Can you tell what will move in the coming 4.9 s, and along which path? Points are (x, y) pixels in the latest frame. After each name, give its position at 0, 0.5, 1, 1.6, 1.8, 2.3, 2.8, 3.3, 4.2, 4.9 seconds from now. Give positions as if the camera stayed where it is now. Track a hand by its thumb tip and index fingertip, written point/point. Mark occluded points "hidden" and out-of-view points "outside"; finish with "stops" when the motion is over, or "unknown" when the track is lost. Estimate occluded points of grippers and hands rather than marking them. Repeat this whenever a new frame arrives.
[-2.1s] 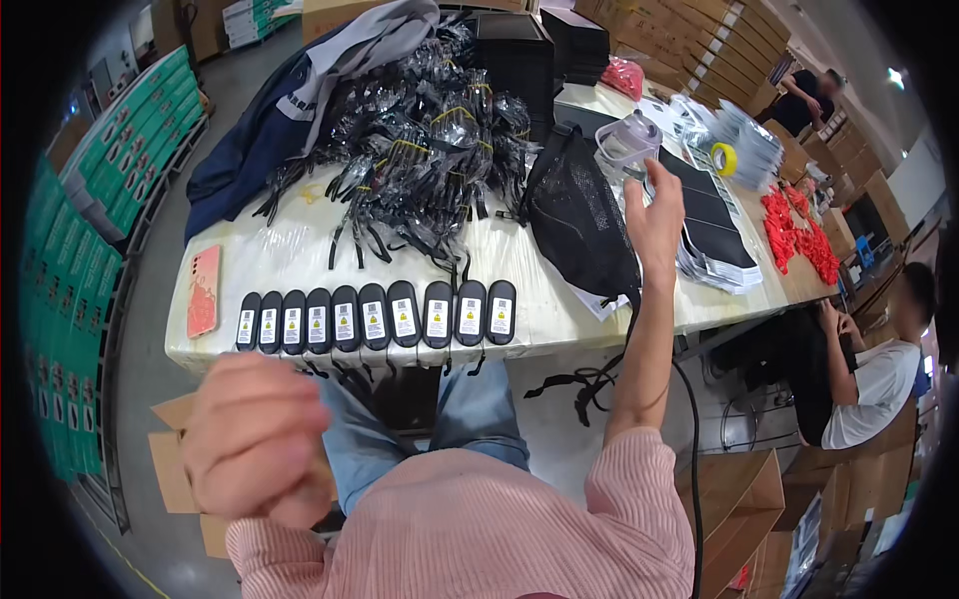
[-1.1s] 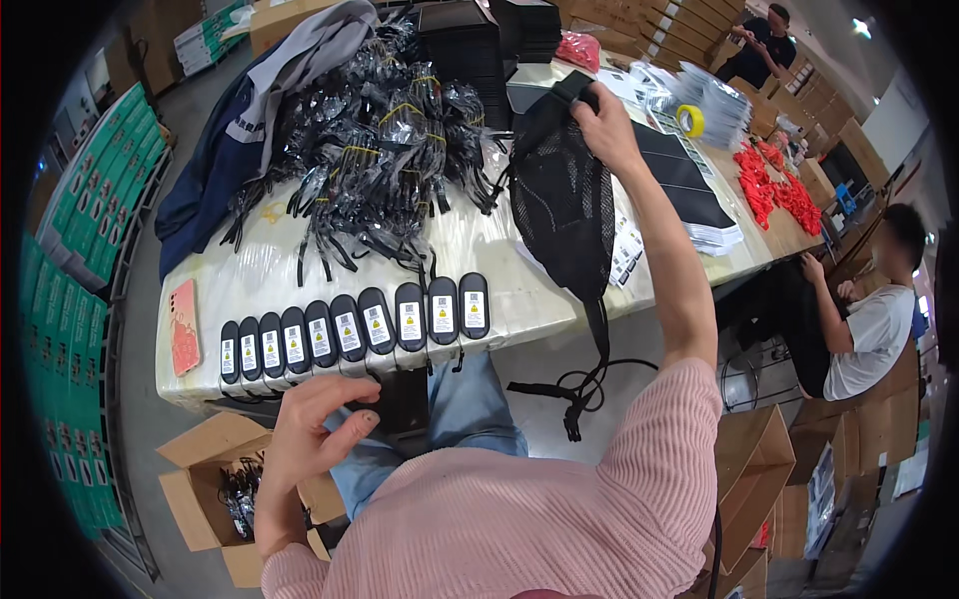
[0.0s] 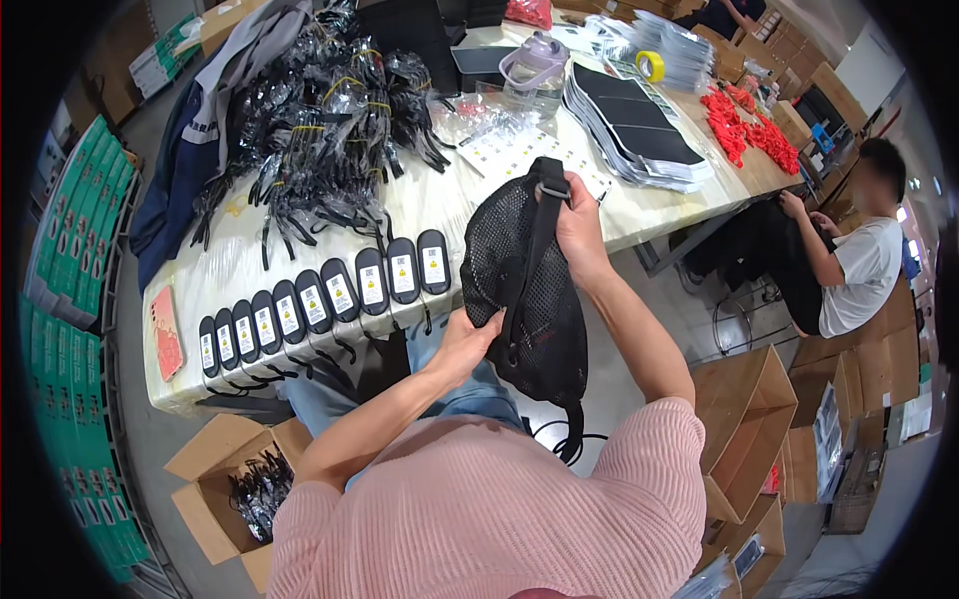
black mesh waist bag: (526, 288) (532, 293) (527, 290) (605, 308) (629, 324) (653, 288) (700, 239) (790, 225) hidden hidden
left hand: (506, 309)/(515, 309) (513, 322)/(519, 321) (514, 324)/(506, 316) (535, 382)/(536, 344) (523, 378)/(523, 340) (549, 427)/(564, 388) (558, 460)/(570, 453) (524, 443)/(527, 443) (514, 435)/(512, 430) (568, 304)/(565, 257)
right hand: (536, 185)/(540, 176) (541, 173)/(549, 141) (564, 175)/(543, 187) (698, 205)/(668, 225) (746, 236)/(719, 252) (776, 198)/(751, 206) (819, 166)/(803, 167) (886, 190)/(877, 179) unknown

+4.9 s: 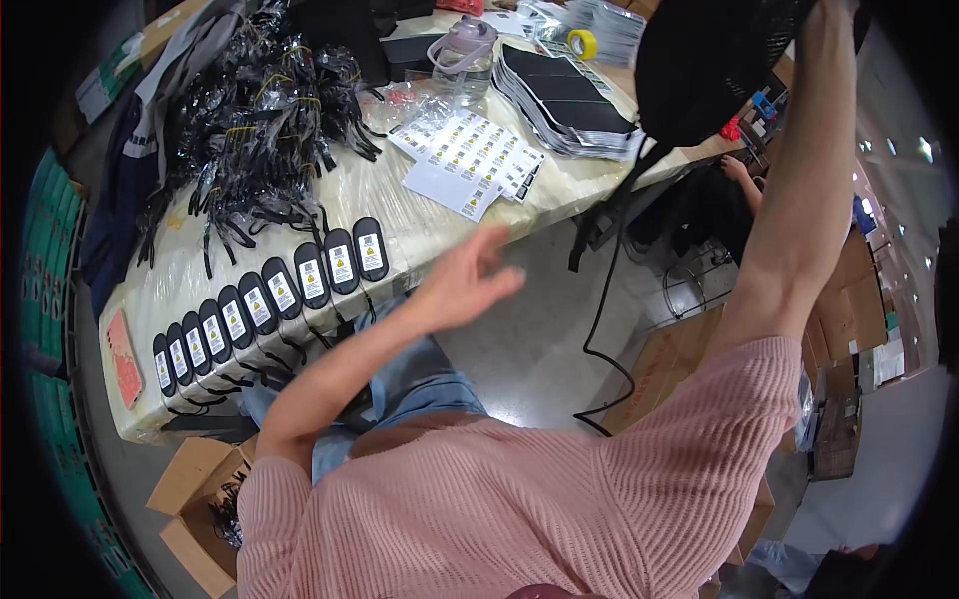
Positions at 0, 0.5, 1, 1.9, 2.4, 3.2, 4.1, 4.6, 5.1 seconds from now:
black mesh waist bag: hidden (636, 91) (623, 119) (484, 103) (481, 87) (522, 127) (497, 174) (479, 202) (471, 208)
left hand: (510, 278)/(504, 233) (583, 73)/(592, 32) (620, 137)/(593, 19) outside outside (451, 177)/(437, 165) (467, 270)/(445, 230) (412, 239)/(435, 245) (435, 259)/(414, 240)

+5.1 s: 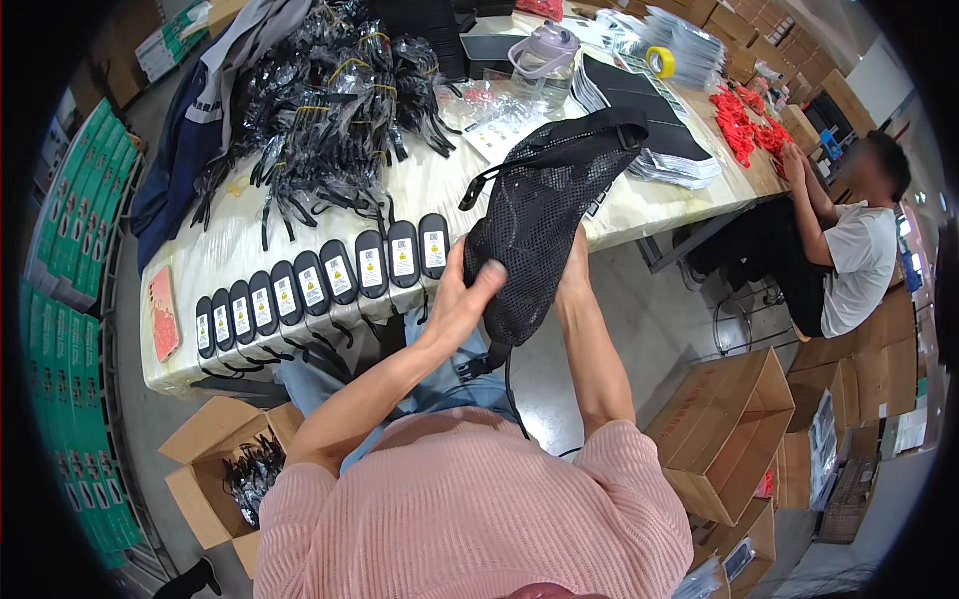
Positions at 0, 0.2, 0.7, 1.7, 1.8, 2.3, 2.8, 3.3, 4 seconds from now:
black mesh waist bag: (539, 217) (532, 214) (514, 216) (511, 218) (508, 218) (506, 213) (501, 219) (491, 230) (503, 230)
left hand: (498, 265)/(478, 242) (528, 319)/(474, 233) (502, 309)/(476, 247) (483, 311)/(473, 257) (476, 312)/(470, 258) (469, 303)/(477, 263) (474, 284)/(475, 262) (442, 254)/(490, 262) (455, 261)/(485, 264)
right hand: (559, 201)/(539, 199) (553, 204)/(536, 202) (565, 215)/(539, 199) (557, 247)/(516, 229) (567, 252)/(521, 228) (560, 255)/(519, 218) (546, 248)/(523, 219) (517, 240)/(508, 225) (535, 260)/(516, 249)

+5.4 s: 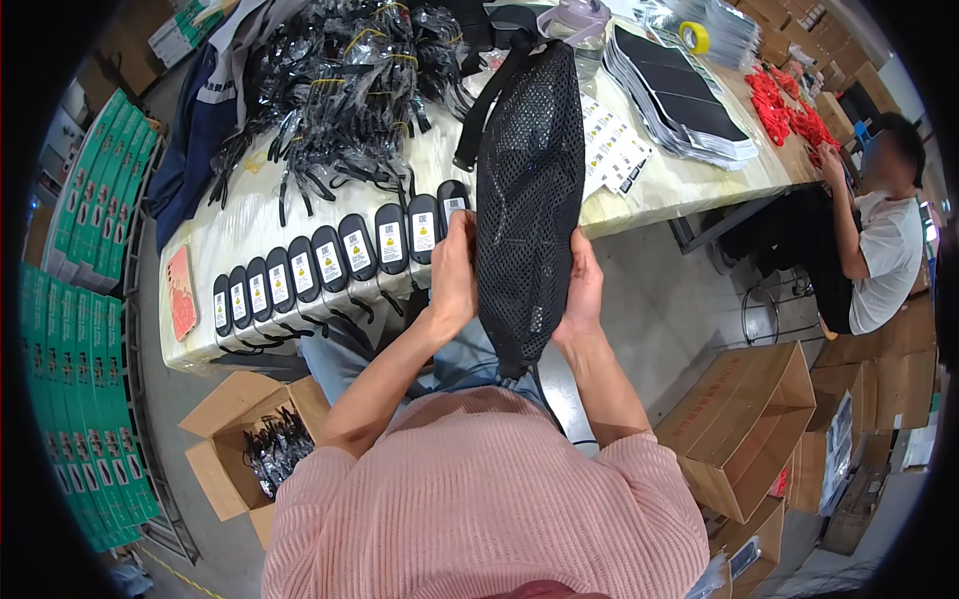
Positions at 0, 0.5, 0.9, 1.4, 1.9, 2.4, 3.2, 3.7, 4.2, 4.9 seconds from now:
black mesh waist bag: (529, 202) (544, 212) (516, 193) (482, 192) (488, 205) (539, 147) (558, 124) (511, 111) (499, 127) (519, 141)
left hand: (484, 240)/(475, 220) (489, 233)/(479, 207) (531, 276)/(497, 211) (471, 240)/(484, 229) (450, 228)/(488, 243) (547, 171)/(539, 148) (541, 176)/(513, 164) (501, 138)/(535, 147) (500, 156)/(530, 161) (513, 188)/(533, 182)
right hand: (576, 228)/(542, 214) (581, 227)/(539, 212) (566, 220)/(536, 197) (543, 230)/(509, 204) (544, 242)/(506, 222) (586, 167)/(551, 155) (603, 137)/(543, 130) (558, 189)/(589, 155) (530, 233)/(543, 220) (571, 99)/(576, 97)

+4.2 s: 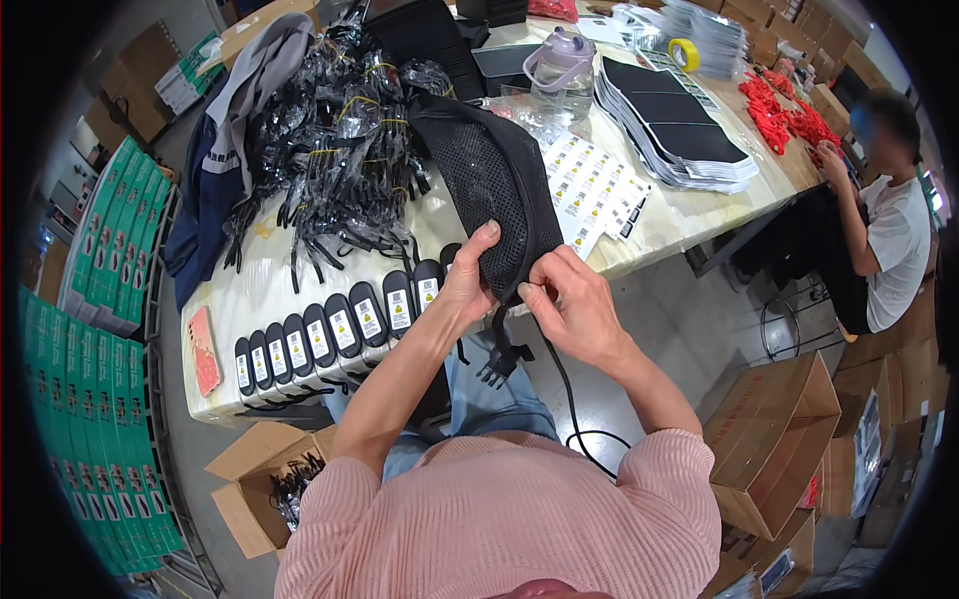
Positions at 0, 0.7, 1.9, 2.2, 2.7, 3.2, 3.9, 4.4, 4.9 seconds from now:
black mesh waist bag: (491, 192) (512, 204) (546, 182) (546, 186) (519, 167) (511, 157) (487, 161) (483, 172) (482, 173)
black electronic box with cable: hidden hidden hidden hidden (547, 219) (547, 219) (547, 219) (527, 219) (529, 210)
flat black power bank: hidden hidden hidden hidden (584, 196) (592, 177) (527, 193) (494, 191) (494, 191)
left hand: (494, 222)/(527, 220) (509, 254)/(531, 240) (551, 219)/(506, 189) (564, 260)/(514, 177) (493, 206)/(486, 206) (489, 202)/(479, 209) (482, 191)/(494, 200) (477, 206)/(473, 215) (485, 208)/(469, 222)
right hand: (529, 296)/(540, 283) (559, 155)/(564, 152) (563, 219)/(584, 180) (559, 221)/(575, 185) (548, 196)/(569, 188) (559, 155)/(571, 146) (494, 176)/(517, 169) (519, 212)/(526, 176) (532, 215)/(543, 164)

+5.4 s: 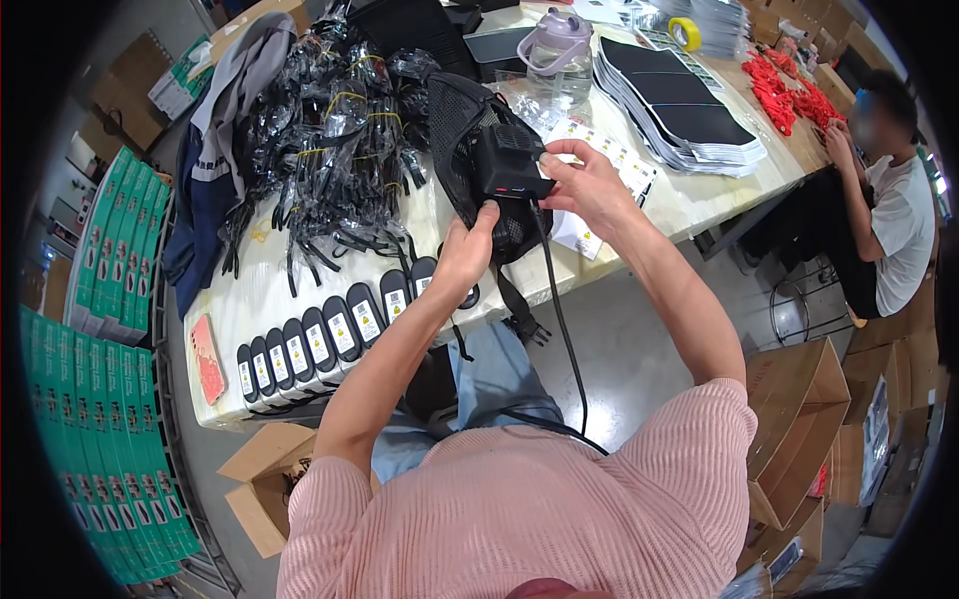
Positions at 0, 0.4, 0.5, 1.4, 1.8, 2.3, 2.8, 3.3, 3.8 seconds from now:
black mesh waist bag: (472, 157) (474, 159) (478, 163) (494, 162) (500, 157) (503, 153) (503, 153) (498, 185) (488, 173)
black electronic box with cable: (512, 162) (514, 177) (512, 186) hidden hidden hidden hidden (518, 220) hidden
left hand: (495, 201)/(483, 203) (488, 201)/(482, 205) (494, 205)/(484, 207) (502, 250)/(502, 207) (513, 256)/(533, 207) (497, 245)/(532, 204) (505, 212)/(530, 170) (494, 100)/(503, 92) (467, 90)/(468, 86)
right hand: (541, 157)/(544, 153) (542, 179)/(539, 172) (543, 189)/(538, 178) (559, 197)/(546, 162) (556, 195)/(546, 164) (547, 114)/(536, 91) (519, 115)/(530, 113) (526, 103)/(532, 103) (524, 217)/(541, 220)

